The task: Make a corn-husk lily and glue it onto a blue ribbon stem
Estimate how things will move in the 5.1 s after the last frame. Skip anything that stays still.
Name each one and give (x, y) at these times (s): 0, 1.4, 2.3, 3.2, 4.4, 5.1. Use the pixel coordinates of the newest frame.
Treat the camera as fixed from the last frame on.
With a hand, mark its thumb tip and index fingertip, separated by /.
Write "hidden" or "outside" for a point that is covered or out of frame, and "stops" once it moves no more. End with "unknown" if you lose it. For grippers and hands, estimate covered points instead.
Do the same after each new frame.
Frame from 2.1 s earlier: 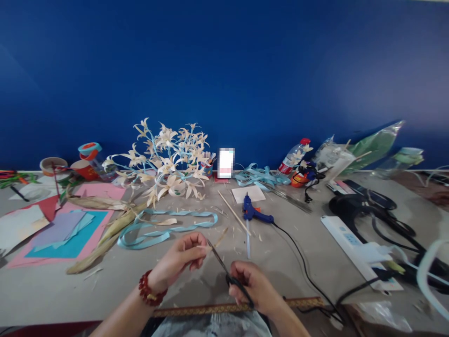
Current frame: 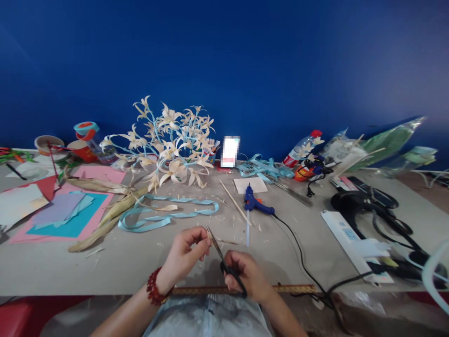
black-handled scissors: (225, 265) (214, 257) (210, 253) stops
small corn-husk petal: (209, 240) (202, 233) (207, 213) (209, 218) (206, 213) (207, 217)
left hand: (212, 238)/(208, 250) (204, 233)/(207, 246) (199, 209)/(205, 216) (207, 219)/(207, 224) (198, 214)/(200, 220) (204, 218)/(207, 221)
right hand: (224, 281)/(231, 275) (220, 263)/(220, 248) (214, 213)/(210, 215) (211, 217)/(212, 219) (216, 214)/(215, 219) (211, 216)/(210, 220)

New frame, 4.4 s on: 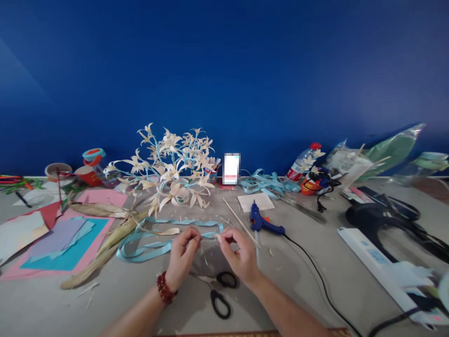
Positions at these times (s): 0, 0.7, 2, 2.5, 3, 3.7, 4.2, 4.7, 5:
right hand: (221, 238)/(220, 244) (216, 240)/(215, 244) (214, 244)/(212, 243) (215, 242)/(214, 241) (215, 242)/(213, 242) (221, 235)/(221, 238) (221, 235)/(220, 238) (223, 234)/(221, 235) (220, 237)/(218, 240)

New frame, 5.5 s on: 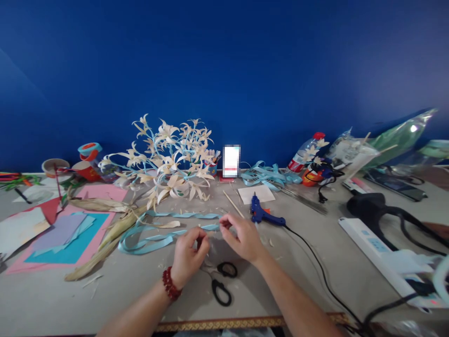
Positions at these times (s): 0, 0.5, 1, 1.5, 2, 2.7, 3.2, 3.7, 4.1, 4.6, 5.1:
right hand: (221, 228)/(218, 228) (216, 237)/(215, 240) (216, 237)/(217, 240) (216, 236)/(217, 240) (216, 235)/(216, 239) (213, 236)/(213, 238) (213, 237)/(212, 237) (214, 237)/(213, 237) (217, 236)/(215, 235) (218, 235)/(218, 236) (218, 242)/(207, 232)

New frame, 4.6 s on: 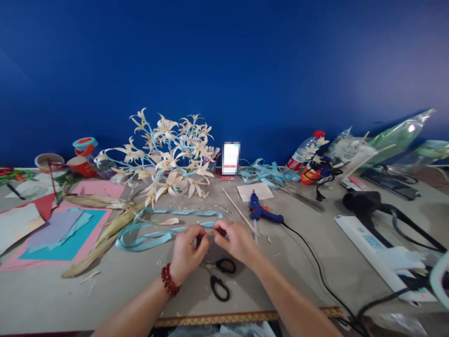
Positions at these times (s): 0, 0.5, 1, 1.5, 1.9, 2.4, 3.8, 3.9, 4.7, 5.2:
small corn-husk petal: (210, 232) (210, 233) (213, 232) (213, 239) (215, 246) (214, 246) (214, 242) (214, 243) (208, 241) (198, 207)
left hand: (204, 236)/(204, 244) (206, 236)/(205, 243) (210, 233)/(212, 234) (213, 238)/(211, 244) (207, 243)/(205, 251) (213, 244)/(210, 248) (209, 241)/(210, 244) (210, 241)/(209, 246) (204, 236)/(202, 245) (201, 207)/(202, 209)
right hand: (216, 233)/(216, 234) (217, 240)/(206, 230) (215, 230)/(216, 230) (213, 238)/(217, 239) (217, 243)/(220, 244) (214, 245)/(217, 245) (214, 240)/(220, 243) (214, 242)/(218, 244) (220, 233)/(224, 237) (229, 211)/(224, 216)

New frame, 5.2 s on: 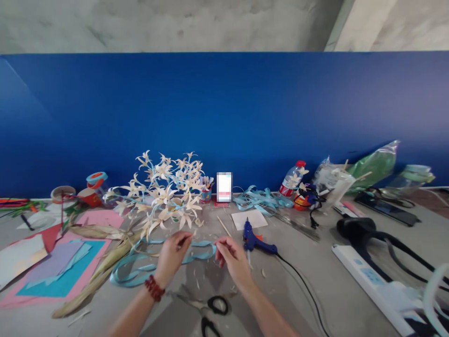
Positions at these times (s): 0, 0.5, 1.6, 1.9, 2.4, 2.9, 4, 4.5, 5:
black-handled scissors: (207, 311) (207, 311) (207, 311) (205, 312) (218, 293) (216, 295) (217, 290) stops
left hand: (194, 237)/(195, 239) (191, 227)/(193, 226) (188, 282)/(196, 281) (192, 309)/(201, 298) (212, 289)/(215, 286) (207, 290)/(210, 289) (111, 265)/(109, 261) unknown
right hand: (218, 242)/(215, 246) (227, 236)/(222, 239) (226, 255)/(226, 262) (225, 258)/(224, 261) (234, 256)/(233, 255) unknown

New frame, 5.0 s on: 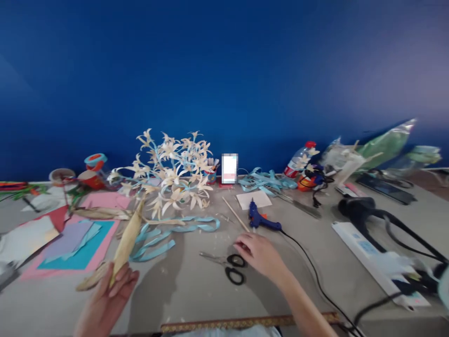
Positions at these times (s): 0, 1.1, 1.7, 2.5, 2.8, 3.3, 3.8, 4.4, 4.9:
large yellowish corn husk: hidden (180, 259) (191, 263) (189, 270) (190, 268) (196, 262) (191, 263) (174, 265) (89, 295)
right hand: (237, 245)/(236, 247) (201, 277)/(202, 275) (210, 280)/(208, 279) (210, 288)/(208, 283) (205, 290)/(209, 283) (205, 281)/(211, 278) (202, 284)/(205, 284) (190, 292)/(193, 290) (215, 249)/(221, 254)

